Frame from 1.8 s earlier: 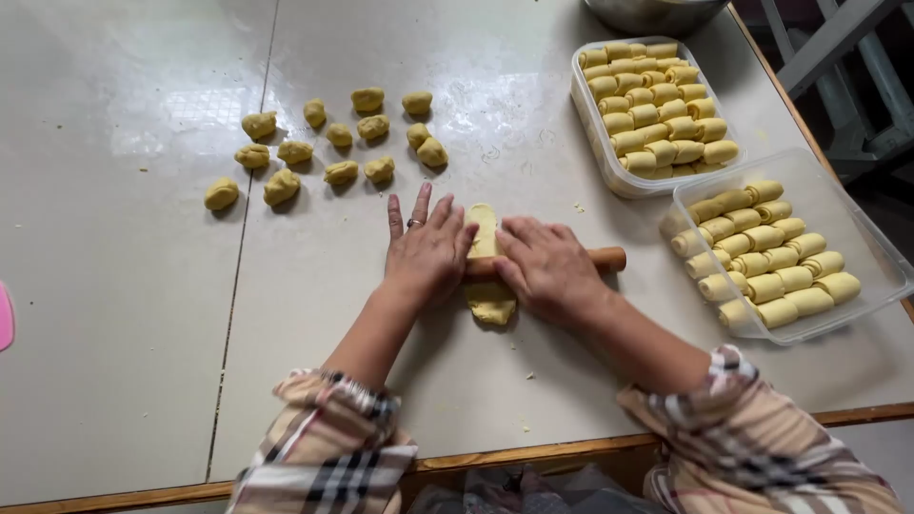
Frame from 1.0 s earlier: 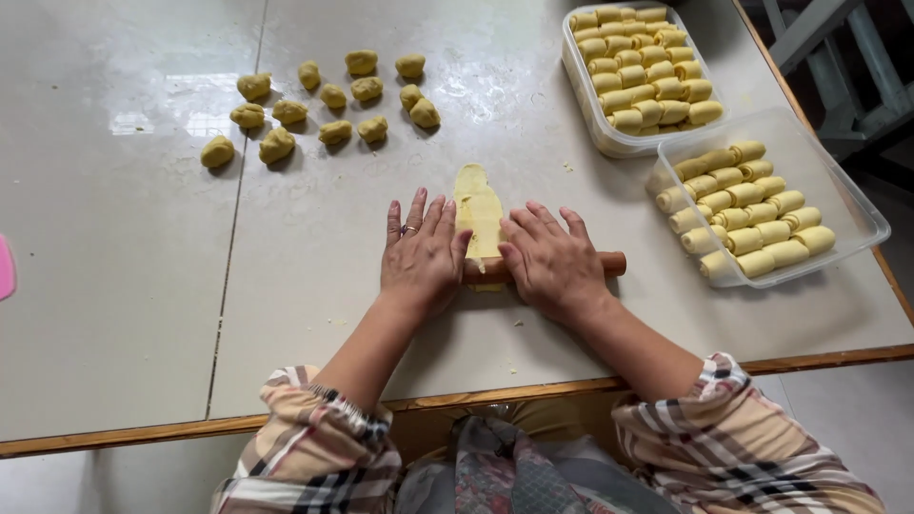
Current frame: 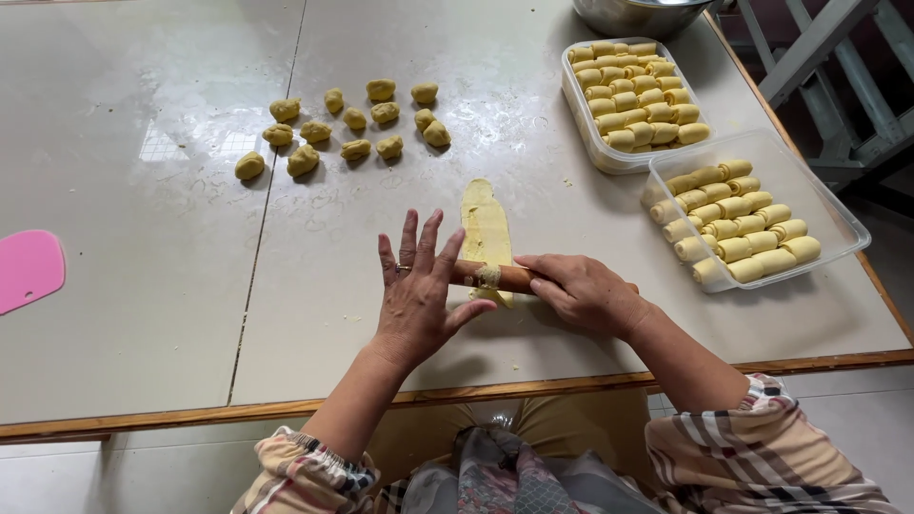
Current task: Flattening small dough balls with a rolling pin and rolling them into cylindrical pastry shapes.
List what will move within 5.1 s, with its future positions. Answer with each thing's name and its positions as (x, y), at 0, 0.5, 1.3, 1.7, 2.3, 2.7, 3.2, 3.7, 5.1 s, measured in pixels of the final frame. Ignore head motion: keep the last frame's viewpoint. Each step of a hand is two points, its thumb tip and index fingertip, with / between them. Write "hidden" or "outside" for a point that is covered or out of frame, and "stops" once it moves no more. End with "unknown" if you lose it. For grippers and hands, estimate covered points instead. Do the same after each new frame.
wooden rolling pin: (526, 281) (532, 314) (505, 275) (506, 277) (499, 276) (497, 271) (509, 269) (511, 278) (525, 262)
left hand: (497, 309)/(460, 231) (449, 284)/(457, 255) (425, 247)/(491, 244) (431, 251)/(482, 247) (438, 249)/(474, 238) (438, 243)/(475, 233) (472, 225)/(496, 222) (508, 251)/(510, 238) (536, 255)/(492, 206)
right hand: (534, 278)/(517, 263) (525, 320)/(516, 303) (513, 305)/(507, 239) (521, 301)/(503, 261) (515, 306)/(511, 257) (519, 321)/(499, 269) (514, 317)/(511, 256) (507, 325)/(508, 259) (544, 310)/(538, 249)

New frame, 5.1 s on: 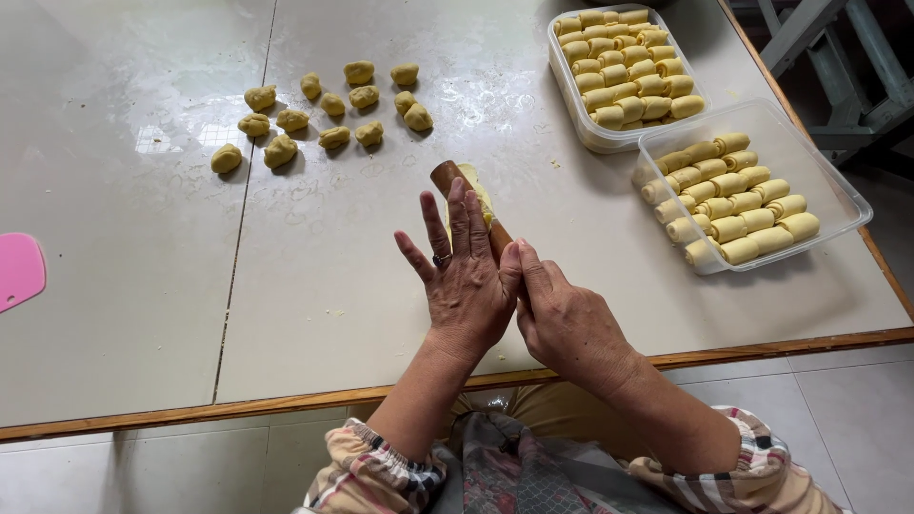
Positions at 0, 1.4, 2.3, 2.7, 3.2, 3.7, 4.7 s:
wooden rolling pin: (506, 253) (544, 254) (542, 258) (543, 258) (516, 235) (466, 234) (459, 302)
flattened strip of yellow dough: (481, 214) (481, 214) (481, 214) (481, 214) (481, 214) (461, 226) (445, 227)
left hand: (516, 245)/(470, 195) (478, 280)/(450, 254) (470, 284)/(459, 259) (467, 277)/(453, 279) (443, 252)/(431, 220) (439, 211)/(423, 192) (453, 317)/(424, 270)
right hand: (526, 302)/(518, 239) (564, 296)/(553, 238) (564, 300)/(552, 243) (566, 301)/(554, 245) (545, 258)/(523, 219) (474, 213)/(474, 201) (472, 327)/(466, 274)

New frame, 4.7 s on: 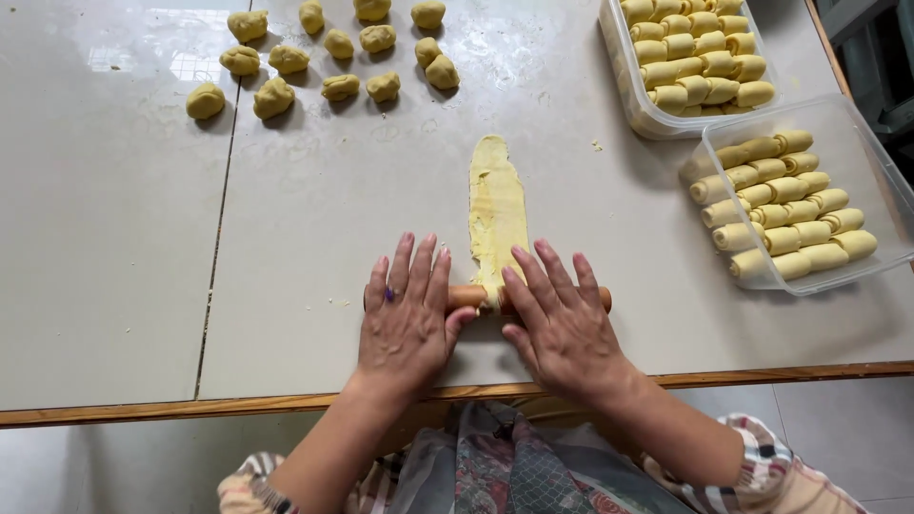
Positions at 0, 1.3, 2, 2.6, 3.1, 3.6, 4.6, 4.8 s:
wooden rolling pin: (487, 298) (484, 223) (477, 169) (479, 134) (495, 101) (513, 191) (530, 210) (533, 211)
left hand: (478, 313)/(445, 255) (457, 226)/(464, 189) (478, 117)/(446, 61) (453, 71)/outside (440, 143)/(437, 107) (547, 240)/(542, 200) (555, 254)/(532, 191) (547, 263)/(510, 203)
right hand: (503, 330)/(501, 270) (519, 251)/(522, 193) (503, 141)/(506, 112) (501, 135)/(525, 111) (528, 160)/(527, 159) (565, 259)/(520, 226) (541, 321)/(526, 263) (547, 311)/(541, 243)

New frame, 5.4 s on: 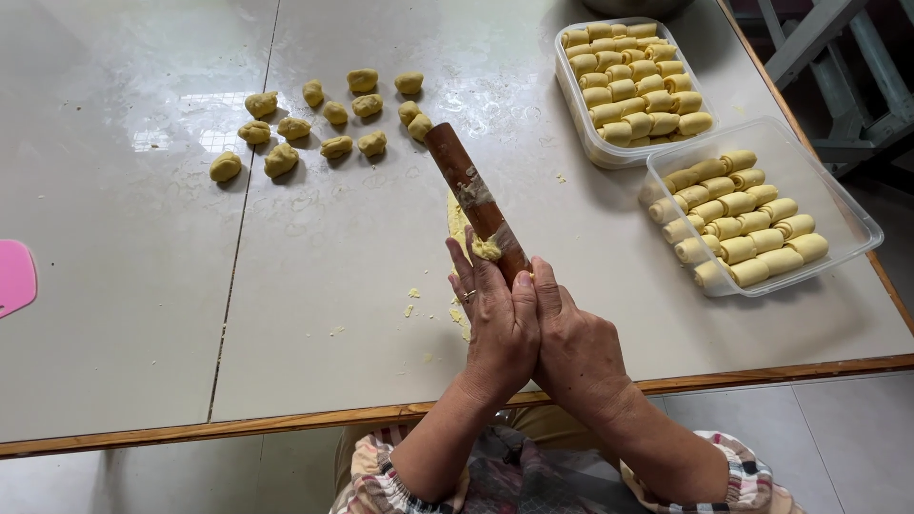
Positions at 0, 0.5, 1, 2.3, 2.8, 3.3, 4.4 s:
wooden rolling pin: (497, 237) (495, 232) (552, 219) (575, 220) (589, 230) (649, 258) (608, 228)
left hand: (526, 275)/(474, 230) (527, 271)/(468, 219) (460, 237)/(465, 254) (476, 300)/(452, 277) (505, 338)/(473, 275) (584, 278)/(597, 211) (483, 355)/(440, 274)
right hand: (529, 333)/(532, 253) (524, 325)/(526, 244) (572, 298)/(583, 238) (588, 273)/(604, 237) (611, 283)/(619, 239) (644, 307)/(685, 224) (609, 292)/(624, 236)

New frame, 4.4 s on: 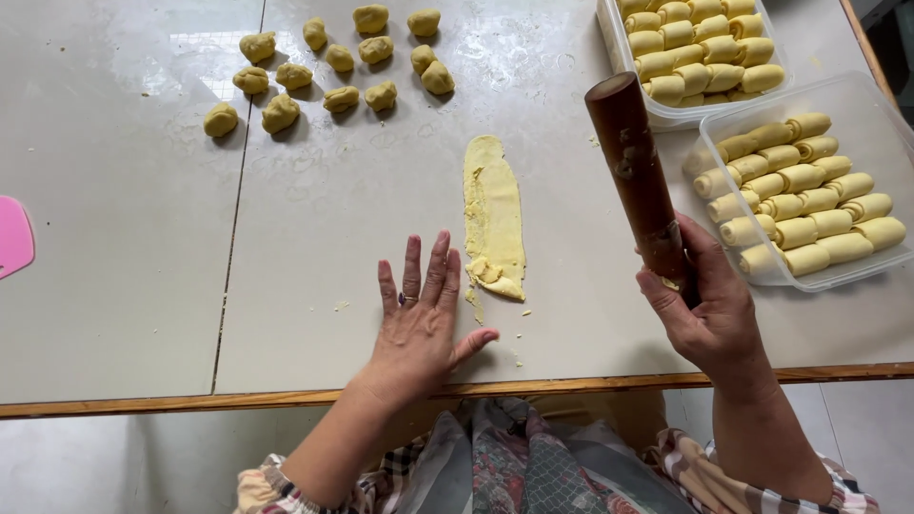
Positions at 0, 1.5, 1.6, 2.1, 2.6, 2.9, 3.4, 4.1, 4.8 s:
wooden rolling pin: (651, 207) (536, 242) (540, 254) (542, 285) (550, 315) (539, 223) (537, 252) (544, 295) (551, 304)
left hand: (498, 338)/(455, 249) (483, 208)/(466, 184) (487, 234)/(467, 198) (491, 321)/(467, 257) (456, 326)/(461, 261) (454, 180)/(438, 137) (484, 293)/(450, 232) (444, 332)/(437, 288) (498, 333)/(458, 221)
right hand: (645, 281)/(670, 217) (540, 262)/(526, 226) (545, 283)/(523, 245) (552, 300)/(551, 255) (563, 325)/(541, 307) (551, 239)/(528, 209) (536, 274)/(517, 238) (547, 306)/(528, 290) (549, 316)/(531, 298)

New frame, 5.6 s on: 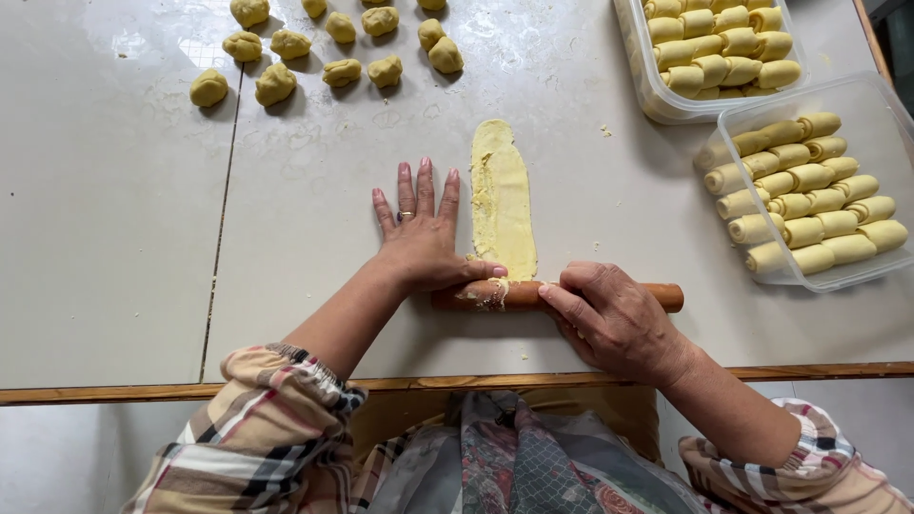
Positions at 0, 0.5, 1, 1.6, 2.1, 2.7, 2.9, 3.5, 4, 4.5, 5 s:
wooden rolling pin: (557, 297) (571, 299) (589, 229) (567, 192) (559, 145) (586, 107) stops
flattened strip of yellow dough: (503, 208) (503, 208) (503, 208) (503, 214) (501, 217) (503, 223) (503, 223) (504, 237) (504, 241) (506, 247) (507, 262)
left hand: (511, 277)/(451, 173) (506, 289)/(474, 220) (487, 267)/(474, 265) (500, 194)/(477, 144) (476, 90)/(436, 51) (487, 142)/(472, 114) (485, 156)/(482, 129) (484, 174)/(488, 150) (491, 189)/(499, 171) (509, 205)/(502, 167) (491, 299)/(496, 233)
right hand: (553, 309)/(541, 288) (572, 314)/(556, 290) (598, 251)/(586, 211) (543, 206)/(539, 150) (539, 140)/(540, 85) (551, 105)/(564, 57) (503, 125)/(484, 92) (518, 167)/(491, 142) (504, 179)/(505, 173) (520, 157)/(507, 136) (521, 246)/(500, 209)

